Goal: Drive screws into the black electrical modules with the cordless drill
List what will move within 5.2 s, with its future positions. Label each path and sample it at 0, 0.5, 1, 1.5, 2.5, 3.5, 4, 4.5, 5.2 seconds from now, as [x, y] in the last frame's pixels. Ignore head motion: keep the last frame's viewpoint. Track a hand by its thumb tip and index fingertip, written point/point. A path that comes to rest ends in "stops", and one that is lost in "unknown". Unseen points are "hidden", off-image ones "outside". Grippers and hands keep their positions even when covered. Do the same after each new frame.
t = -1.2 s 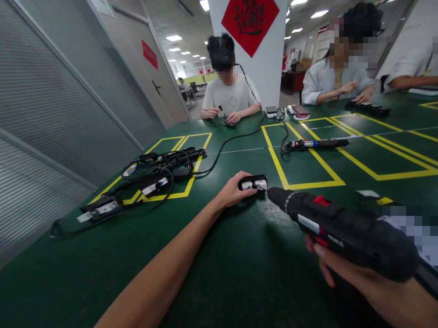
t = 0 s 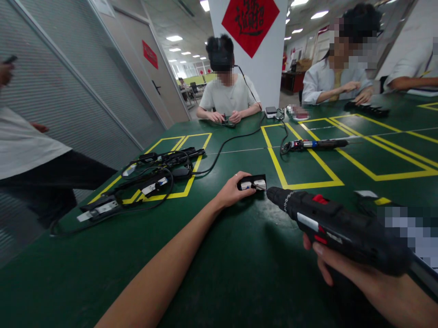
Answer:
right hand: [319, 247]/[312, 258] [318, 245]/[326, 274] [315, 245]/[328, 277] [315, 245]/[330, 278] [313, 240]/[322, 270] [318, 246]/[320, 271] [318, 246]/[326, 273] [314, 242]/[313, 259] [318, 246]/[324, 273]

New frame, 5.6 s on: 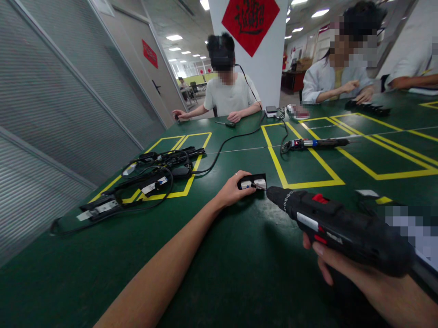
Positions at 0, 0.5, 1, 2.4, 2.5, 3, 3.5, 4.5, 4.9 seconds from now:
right hand: [320, 247]/[329, 276] [317, 247]/[321, 269] [318, 247]/[320, 267] [313, 241]/[317, 259] [315, 242]/[320, 265] [316, 246]/[326, 274] [314, 243]/[327, 274] [314, 244]/[324, 272] [317, 244]/[323, 270]

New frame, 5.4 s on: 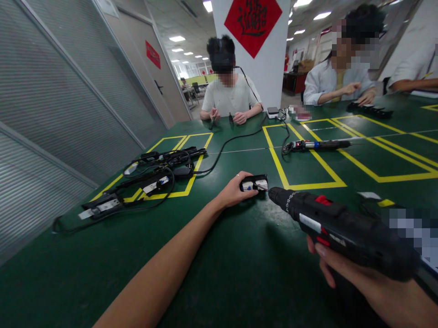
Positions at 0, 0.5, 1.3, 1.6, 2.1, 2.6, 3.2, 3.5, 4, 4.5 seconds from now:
right hand: [319, 244]/[329, 276] [320, 246]/[332, 278] [318, 245]/[326, 275] [318, 245]/[326, 273] [318, 245]/[327, 275] [313, 239]/[316, 261] [319, 246]/[319, 269] [319, 247]/[322, 270] [320, 248]/[323, 272] [319, 249]/[325, 274]

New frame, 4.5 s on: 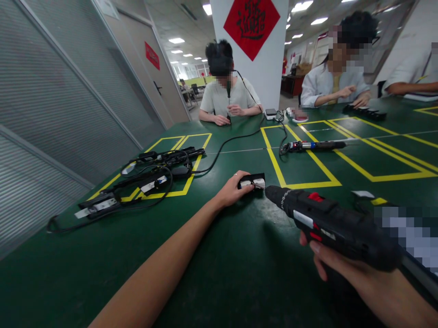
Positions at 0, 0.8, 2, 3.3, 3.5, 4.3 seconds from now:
black and red cordless drill: [335, 227] [334, 233] [335, 236] [333, 234] stops
right hand: [313, 244]/[319, 269] [311, 243]/[307, 252] [308, 246]/[305, 255] [312, 248]/[328, 287] stops

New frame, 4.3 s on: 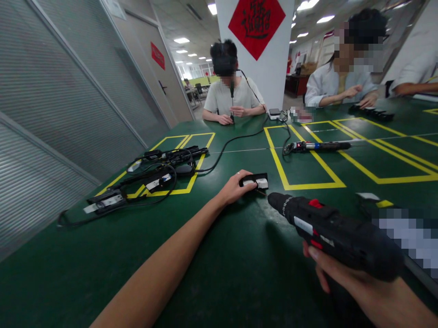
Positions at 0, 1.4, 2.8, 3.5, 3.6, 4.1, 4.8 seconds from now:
right hand: [315, 248]/[328, 287] [313, 243]/[323, 281] [313, 245]/[309, 269] [314, 245]/[307, 262] [314, 245]/[307, 264] [314, 241]/[306, 260] [311, 242]/[309, 255]

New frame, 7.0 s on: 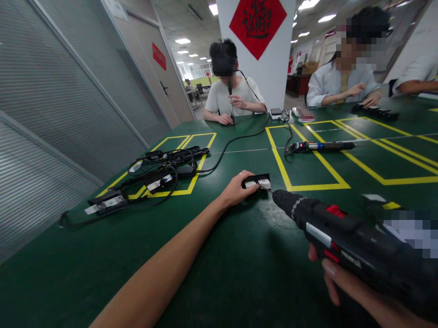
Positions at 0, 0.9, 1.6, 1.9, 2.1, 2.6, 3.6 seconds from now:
right hand: [321, 251]/[315, 264] [317, 243]/[312, 256] [316, 243]/[314, 261] [317, 243]/[312, 258] [317, 244]/[314, 255] [318, 237]/[312, 262] [332, 254]/[321, 258]

